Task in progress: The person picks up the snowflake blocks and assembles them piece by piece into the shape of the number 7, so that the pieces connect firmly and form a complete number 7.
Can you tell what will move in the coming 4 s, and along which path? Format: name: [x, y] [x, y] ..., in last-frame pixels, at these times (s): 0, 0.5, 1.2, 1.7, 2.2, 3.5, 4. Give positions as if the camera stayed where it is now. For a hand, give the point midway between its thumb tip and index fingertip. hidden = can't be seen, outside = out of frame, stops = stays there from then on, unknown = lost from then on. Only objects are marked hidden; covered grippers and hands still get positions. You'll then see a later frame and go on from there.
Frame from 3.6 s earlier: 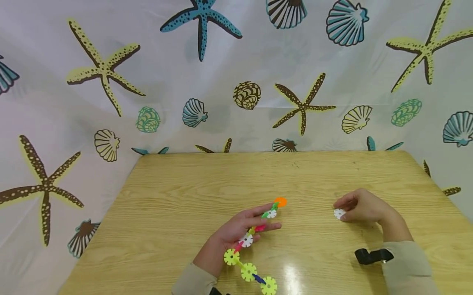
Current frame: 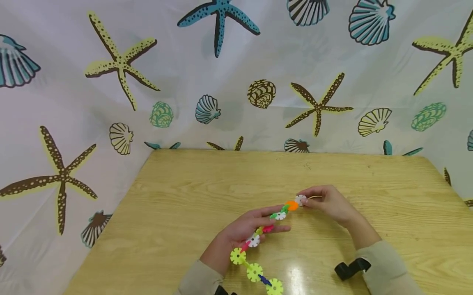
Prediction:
white snowflake block: [301, 200] [299, 201] [301, 205] [300, 203] [306, 201] [342, 217] [320, 246]
multicolored chain of snowflake blocks: [253, 240] [251, 243] [252, 244] [252, 242] [256, 234] [286, 196] [299, 196]
left hand: [265, 205] [265, 208] [263, 208] [264, 206] [257, 207] [255, 187] [264, 181]
right hand: [282, 193] [280, 194] [281, 197] [280, 196] [285, 195] [318, 206] [297, 234]

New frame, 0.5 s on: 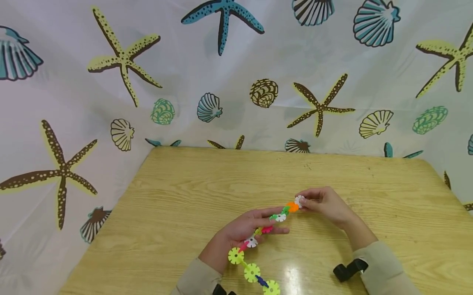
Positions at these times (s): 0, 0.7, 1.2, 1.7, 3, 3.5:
white snowflake block: [299, 201] [301, 205] [300, 203] [306, 201] [342, 217] [320, 247]
multicolored chain of snowflake blocks: [251, 242] [252, 243] [252, 241] [256, 233] [286, 196] [299, 196]
left hand: [265, 207] [264, 207] [265, 206] [257, 206] [256, 187] [264, 181]
right hand: [280, 194] [281, 197] [281, 196] [285, 195] [318, 206] [297, 234]

